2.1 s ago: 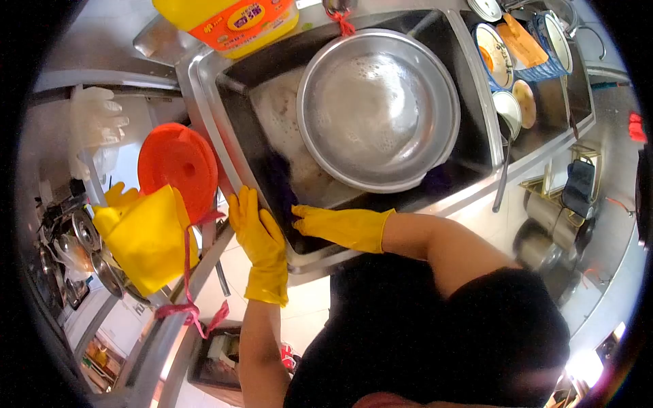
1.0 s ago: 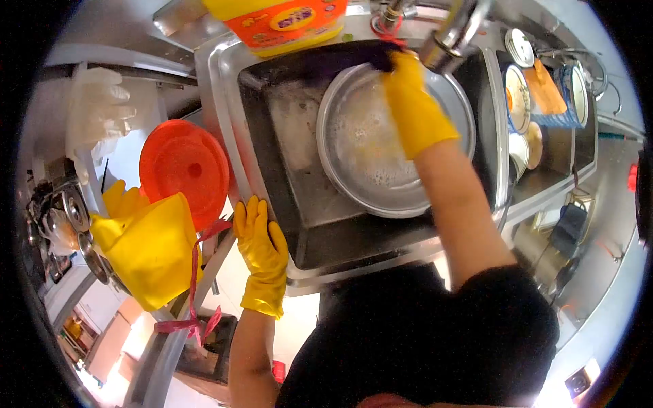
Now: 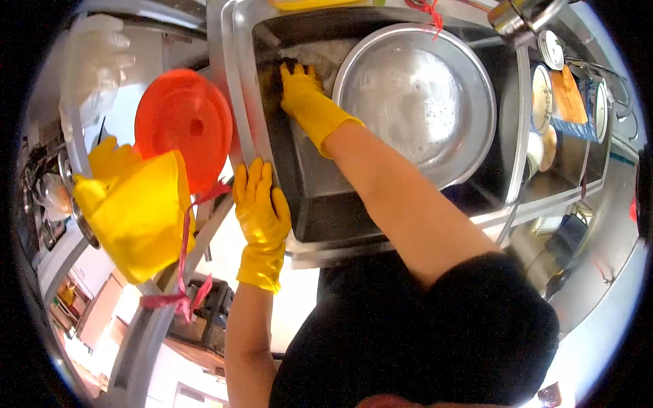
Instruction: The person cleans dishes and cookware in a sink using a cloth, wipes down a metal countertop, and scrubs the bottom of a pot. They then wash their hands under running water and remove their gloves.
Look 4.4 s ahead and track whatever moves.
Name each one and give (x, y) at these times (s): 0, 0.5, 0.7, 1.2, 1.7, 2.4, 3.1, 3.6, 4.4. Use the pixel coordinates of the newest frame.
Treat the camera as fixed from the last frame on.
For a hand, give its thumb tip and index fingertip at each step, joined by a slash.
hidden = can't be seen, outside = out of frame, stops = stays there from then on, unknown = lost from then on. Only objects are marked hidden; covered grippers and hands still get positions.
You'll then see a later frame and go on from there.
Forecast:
small dark purple dishcloth: (287, 67) (320, 183) (390, 115) (429, 113) (429, 113) (410, 119) (389, 127) (386, 113) (388, 128)
long-handled steel ladle: (521, 196) (521, 196) (521, 196) (514, 197) (549, 220) (381, 165) (379, 147) (380, 159) (383, 154)
left hand: (275, 193)/(268, 170) (285, 198)/(272, 173) (290, 201)/(280, 176) (368, 207)/(360, 184) (514, 261)/(510, 238) (404, 192)/(407, 183) (395, 162)/(399, 159) (396, 177)/(402, 177) (398, 171)/(400, 190)
right hand: (281, 98)/(283, 66) (347, 206)/(332, 195) (417, 161)/(418, 134) (538, 164)/(538, 160) (572, 191)/(568, 186) (413, 133)/(403, 125) (390, 137)/(380, 120) (384, 139)/(372, 134) (373, 113)/(362, 109)

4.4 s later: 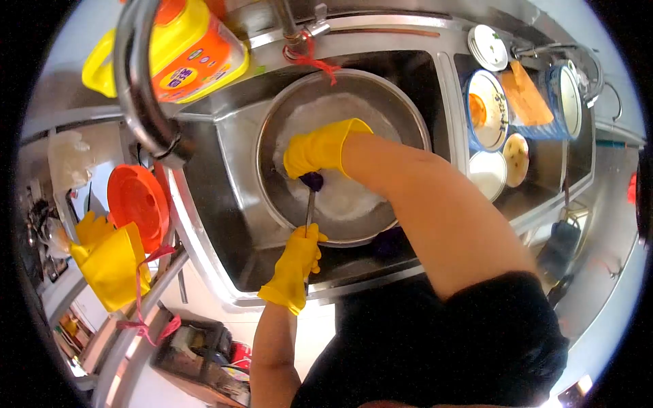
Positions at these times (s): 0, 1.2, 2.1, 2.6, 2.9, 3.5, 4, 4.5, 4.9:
small dark purple dishcloth: (310, 180) (336, 155) (335, 144) (302, 144) (313, 174) (314, 150) (351, 143) (328, 130) (341, 177)
long-handled steel ladle: (311, 204) (307, 194) (308, 191) (307, 192) (307, 191) (316, 198) (306, 184) (306, 195) (298, 194)
left hand: (315, 223)/(322, 239) (308, 214)/(323, 226) (306, 209)/(320, 224) (307, 208)/(321, 224) (308, 208)/(322, 223) (314, 224)/(300, 208) (309, 220)/(309, 227) (305, 241)/(301, 244) (302, 229)/(309, 231)
right hand: (293, 167)/(285, 164) (340, 154)/(325, 143) (335, 136)/(326, 122) (307, 160)/(293, 156) (312, 186)/(306, 177) (315, 180)/(308, 160) (359, 139)/(358, 123) (329, 131)/(324, 116) (341, 191)/(340, 164)

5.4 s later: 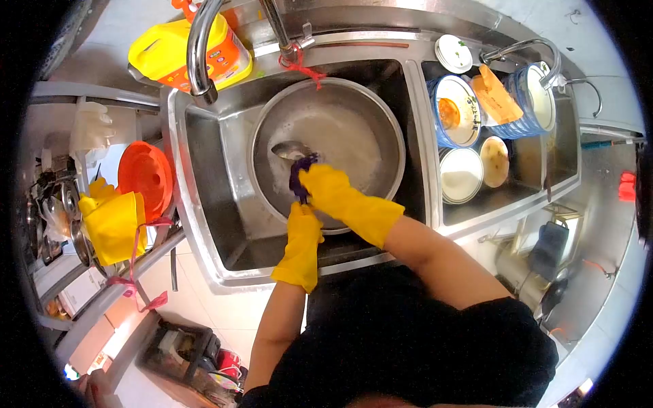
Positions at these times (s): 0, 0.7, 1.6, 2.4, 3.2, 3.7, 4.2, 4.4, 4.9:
small dark purple dishcloth: (300, 176) (291, 164) (320, 154) (343, 160) stops
long-handled steel ladle: (300, 184) (295, 188) (308, 203) (239, 215) (235, 191) (215, 175) (247, 138) (241, 204) (296, 248)
left hand: (306, 203)/(309, 208) (298, 205)/(306, 207) (308, 238)/(299, 242) (240, 236)/(273, 245) (244, 234)/(235, 234) (222, 145)/(240, 155) (247, 180)/(239, 186) (249, 246)/(248, 249) (292, 267)/(281, 259)
right hand: (308, 188)/(302, 176) (302, 168)/(300, 161) (304, 143)/(305, 142) (313, 51)/(301, 36) (356, 136)/(351, 111) (365, 148)/(360, 125) (337, 55)/(331, 64) (298, 36)/(303, 43) (320, 250)/(303, 232)

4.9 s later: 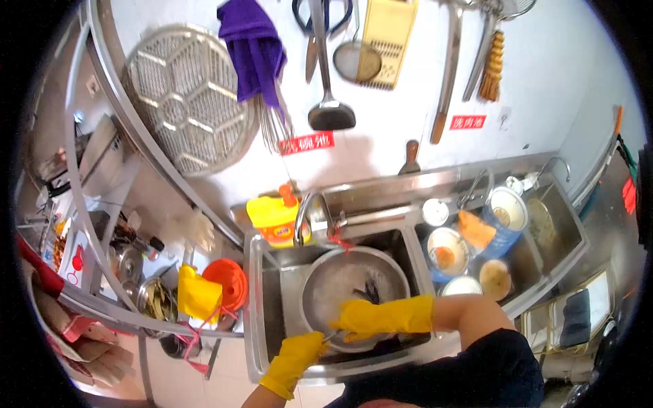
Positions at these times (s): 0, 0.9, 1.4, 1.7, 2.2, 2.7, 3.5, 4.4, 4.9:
small dark purple dishcloth: (369, 292) (369, 292) (369, 292) (362, 303) (390, 259) (336, 253) (292, 300) (354, 350) (342, 296)
long-handled steel ladle: (332, 336) (370, 54) hidden hidden hidden hidden hidden hidden hidden
left hand: (327, 346)/(320, 342) (301, 340)/(294, 328) (298, 343)/(295, 336) (296, 341)/(291, 334) (263, 328)/(256, 316) (261, 329)/(250, 314) (262, 330)/(252, 316) (264, 332)/(255, 318) (265, 331)/(258, 317)
right hand: (347, 339)/(337, 328) (367, 81)/(378, 89) (359, 172)/(363, 153) (357, 301)/(363, 286) (396, 250)/(393, 248) (331, 247)/(331, 247) (286, 332)/(288, 321) (355, 350)/(358, 349) (362, 297)/(368, 298)

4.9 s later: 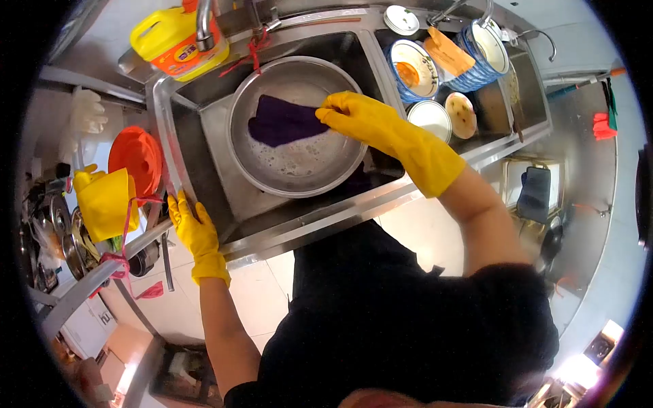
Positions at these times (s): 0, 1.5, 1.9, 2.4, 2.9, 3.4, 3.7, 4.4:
small dark purple dishcloth: (286, 121) (302, 113) (302, 113) (302, 113) (302, 113) (302, 113) (302, 113) (261, 146)
large purple towel: (355, 184) (393, 123) outside hidden hidden hidden hidden hidden
left hand: (196, 205)/(181, 190) (310, 144)/(303, 126) (366, 47)/outside (353, 59)/(437, 23) unknown
right hand: (321, 117)/(328, 119) (473, 77)/(434, 75) unknown

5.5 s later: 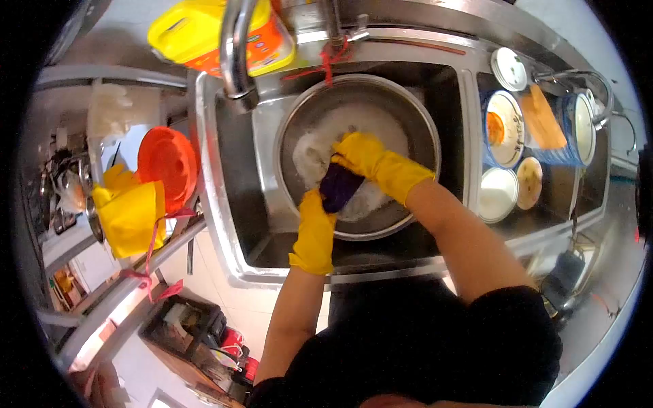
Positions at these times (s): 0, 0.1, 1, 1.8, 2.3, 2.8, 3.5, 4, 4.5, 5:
small dark purple dishcloth: (340, 186) (357, 157) (331, 189) (324, 187) (323, 199) (362, 267) (360, 246) (359, 234) (361, 227) (363, 217)
left hand: (329, 202)/(324, 182) (310, 187)/(309, 182) (315, 176)/(333, 176) (315, 189)/(317, 178) (304, 187)/(335, 176) (348, 234)/(356, 211) (323, 196)/(321, 173) (393, 212)/(402, 192) (398, 219)/(409, 200) (374, 218)/(384, 200)
right hand: (337, 163)/(337, 152) (360, 135)/(362, 118) (335, 173)/(333, 169) (334, 208)/(324, 198) (315, 204)/(313, 178) (358, 251)/(328, 238) (288, 174)/(304, 164) (393, 193)/(397, 177) (423, 207)/(421, 188) (384, 244)/(378, 220)

